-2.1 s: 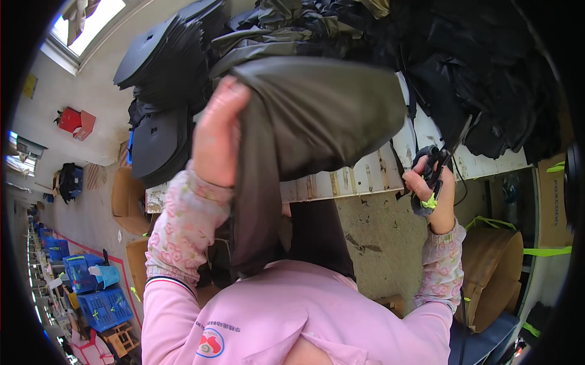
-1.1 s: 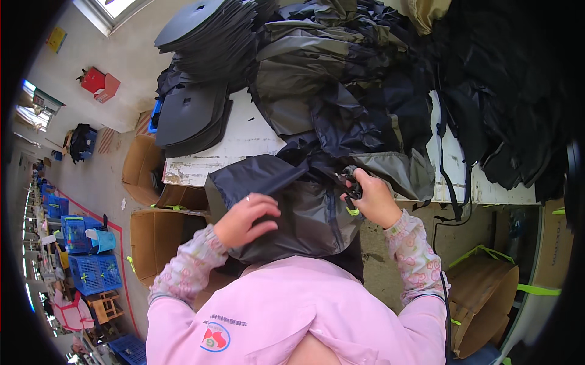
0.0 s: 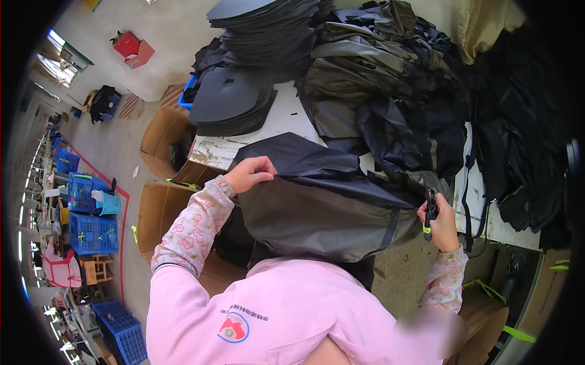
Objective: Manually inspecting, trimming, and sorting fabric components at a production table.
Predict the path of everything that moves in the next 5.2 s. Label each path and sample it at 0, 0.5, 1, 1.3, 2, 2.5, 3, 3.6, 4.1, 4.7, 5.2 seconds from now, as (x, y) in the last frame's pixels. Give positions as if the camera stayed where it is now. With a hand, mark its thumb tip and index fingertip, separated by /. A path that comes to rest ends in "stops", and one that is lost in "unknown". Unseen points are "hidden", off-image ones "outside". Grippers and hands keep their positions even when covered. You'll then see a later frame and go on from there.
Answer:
black scissors with neon green ribbon: (431, 203) (428, 200) (424, 199) (349, 201) (337, 203) (378, 189) (395, 197) (403, 203) (434, 200) (449, 199) (444, 201)
olive and black fabric piece: (324, 203) (324, 212) (324, 213) (307, 220) (303, 225) (316, 216) (324, 210) (342, 221) (168, 133) (142, 145) (166, 157)
left hand: (273, 181)/(270, 178) (275, 199)/(280, 190) (278, 197)/(277, 190) (287, 201)/(285, 194) (295, 209)/(293, 201) (286, 200)/(283, 192) (279, 173)/(278, 162) (358, 219)/(358, 212) (76, 101)/(74, 103) (80, 131)/(80, 136) (139, 124)/(132, 131)
right hand: (420, 212)/(428, 209) (420, 211)/(427, 207) (418, 212)/(428, 205) (354, 220)/(376, 198) (344, 223)/(364, 203) (370, 213)/(389, 199) (387, 210)/(396, 201) (391, 220)/(402, 208) (427, 206)/(436, 202) (435, 206)/(444, 204) (431, 206)/(440, 201)

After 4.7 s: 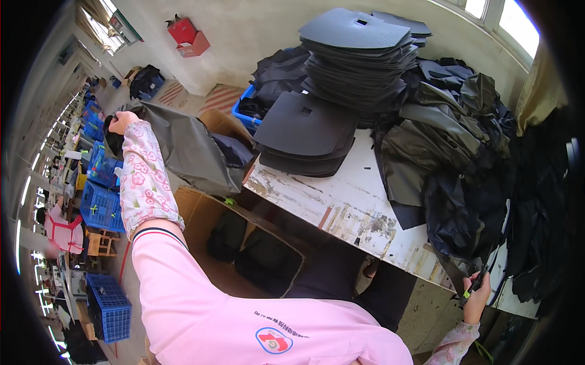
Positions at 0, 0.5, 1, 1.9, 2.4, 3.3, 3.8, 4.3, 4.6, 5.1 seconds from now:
black scissors with neon green ribbon: (481, 276) (477, 278) (478, 281) (486, 306) (436, 309) (432, 316) (427, 318) (439, 310) (451, 299) (468, 299)
olive and black fabric piece: (187, 148) (208, 165) hidden hidden hidden hidden hidden hidden hidden hidden
olive and black fabric piece: (462, 217) (462, 217) (462, 217) (404, 261) (368, 271) (360, 280) (360, 285) (364, 286) (371, 279) (372, 272)
left hand: (119, 114)/(117, 120) (186, 122)/(176, 126) (353, 206)/(361, 191) (405, 225)/(403, 218) (411, 288)/(413, 274) (397, 312)/(403, 307) (398, 316)/(403, 310) (408, 314)/(415, 306) (380, 279)/(385, 266) (362, 263)/(365, 254)
right hand: (468, 280)/(476, 279) (465, 280)/(474, 278) (462, 281)/(472, 279) (464, 311)/(476, 305) (422, 315)/(434, 310) (436, 332)/(451, 319) (431, 334)/(445, 322) (421, 324)/(434, 312) (433, 313)/(442, 307) (451, 308)/(459, 304)

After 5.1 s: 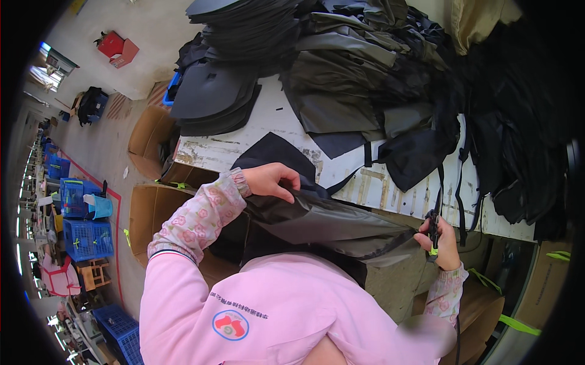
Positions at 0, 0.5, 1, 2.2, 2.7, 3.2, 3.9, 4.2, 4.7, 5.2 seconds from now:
black scissors with neon green ribbon: (434, 224) (366, 207) (349, 209) (424, 194) (364, 227) (389, 203) (394, 216) (388, 216) (385, 218) (383, 219)
olive and black fabric piece: (315, 214) (310, 216) (305, 219) (333, 161) (318, 147) (315, 145) stops
left hand: (293, 204)/(295, 194) (306, 212)/(315, 191) (311, 220)/(325, 193) (320, 73)/(322, 57) (326, 212)/(339, 211) (344, 209)/(355, 197) (358, 208)/(358, 202) (356, 214)/(357, 207) (355, 216)/(356, 210) (355, 218)/(355, 212)
right hand: (416, 238)/(426, 232) (373, 221)/(394, 203) (357, 232)/(376, 211) (410, 208)/(422, 200) (349, 237)/(366, 225) (363, 219)/(374, 213) (393, 240)/(417, 224) (390, 240)/(411, 223) (390, 242)/(409, 227) (387, 242)/(406, 228)

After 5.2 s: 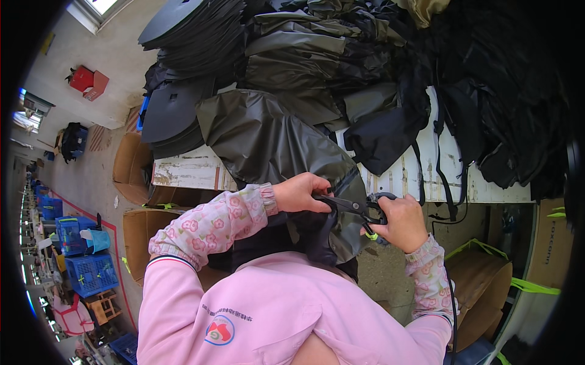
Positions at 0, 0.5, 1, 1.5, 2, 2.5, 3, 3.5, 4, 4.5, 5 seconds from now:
black scissors with neon green ribbon: (358, 207) (374, 198) (390, 197) (394, 202) (387, 174) (408, 135) (387, 146) (411, 163) (383, 137) (394, 171) (424, 217)
olive and black fabric piece: (279, 149) (286, 156) (295, 165) (291, 176) (100, 166) (132, 174) stops
olive and black fabric piece: (384, 126) (384, 126) (384, 126) (384, 126) (384, 126) (378, 126) (386, 120) (327, 161) (313, 169) (300, 203) (316, 230)
left hand: (329, 211)/(329, 204) (298, 193)/(300, 180) (253, 193)/(257, 183) (212, 178)/(209, 172) (42, 174)/(41, 176) (194, 124)/(193, 119) (351, 151)/(351, 130) (217, 210)/(221, 198) (276, 149)/(274, 127) (221, 186)/(213, 180) (265, 225)/(273, 219)
right hand: (367, 230)/(385, 212) (357, 215)/(371, 205) (374, 213)/(386, 204) (379, 215)/(391, 207) (366, 188)/(379, 181) (393, 139)/(407, 137) (366, 158)/(377, 154) (400, 174)/(411, 165) (370, 149)/(384, 142) (376, 182)/(387, 176) (398, 228)/(412, 218)

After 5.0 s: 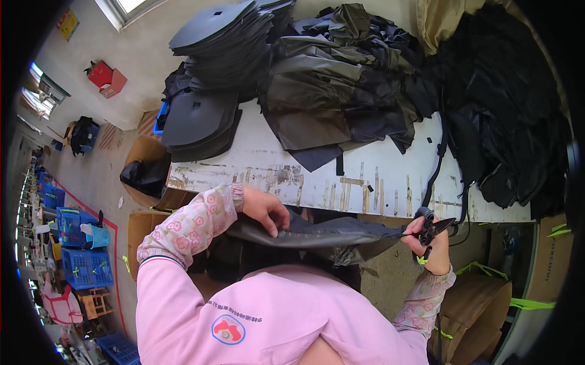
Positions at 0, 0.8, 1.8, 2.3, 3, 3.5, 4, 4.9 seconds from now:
black scissors with neon green ribbon: (428, 231) (439, 216) (383, 185) (386, 204) (393, 203) (369, 245) stops
olive and black fabric piece: (329, 237) (332, 246) (278, 188) (282, 190) (283, 194) (297, 194) stops
left hand: (279, 233)/(286, 228) (269, 265)/(271, 260) (348, 207)/(352, 189) (350, 210)/(351, 203) (351, 200)/(351, 193) (324, 255)/(337, 245) (335, 239)/(336, 234) (338, 241)/(341, 236)
right hand: (404, 241)/(417, 231) (418, 229)/(427, 223) (369, 202)/(379, 196) (394, 225)/(412, 206) (394, 226)/(413, 215) (358, 255)/(371, 246) (355, 255)/(372, 238) (373, 263)/(392, 246)

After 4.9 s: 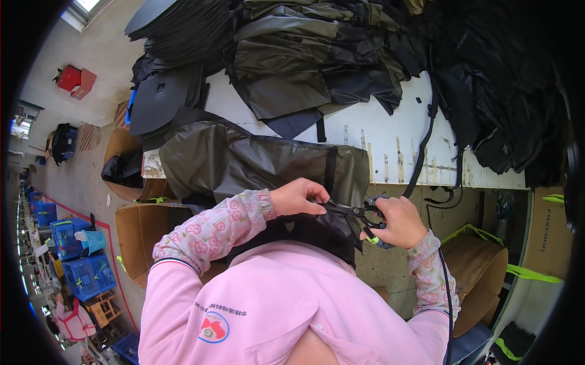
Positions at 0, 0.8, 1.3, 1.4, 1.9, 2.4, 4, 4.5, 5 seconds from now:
black scissors with neon green ribbon: (357, 212) (357, 205) (393, 174) (395, 175) (394, 174) (378, 149) (373, 154) (446, 151) (367, 154)
olive and black fabric piece: (268, 169) (257, 174) (265, 177) (264, 178) (260, 175) (100, 185) (113, 178) stops
olive and black fabric piece: (302, 87) (302, 87) (302, 87) (302, 87) (302, 87) (302, 87) (279, 188) (295, 180) (293, 178)
left hand: (324, 214)/(326, 209) (300, 221)/(302, 201) (251, 227)/(243, 212) (254, 225)/(248, 213) (228, 208)/(227, 200) (40, 197)/(35, 190) (227, 191)/(227, 175) (191, 189)/(181, 177) (226, 159)/(220, 148)
right hand: (364, 236)/(383, 216) (351, 218)/(361, 209) (380, 187)/(388, 183) (382, 186)/(390, 181) (382, 186)/(391, 181) (359, 162)/(372, 158) (351, 177)/(364, 162) (403, 171)/(415, 166) (365, 169)/(375, 157)

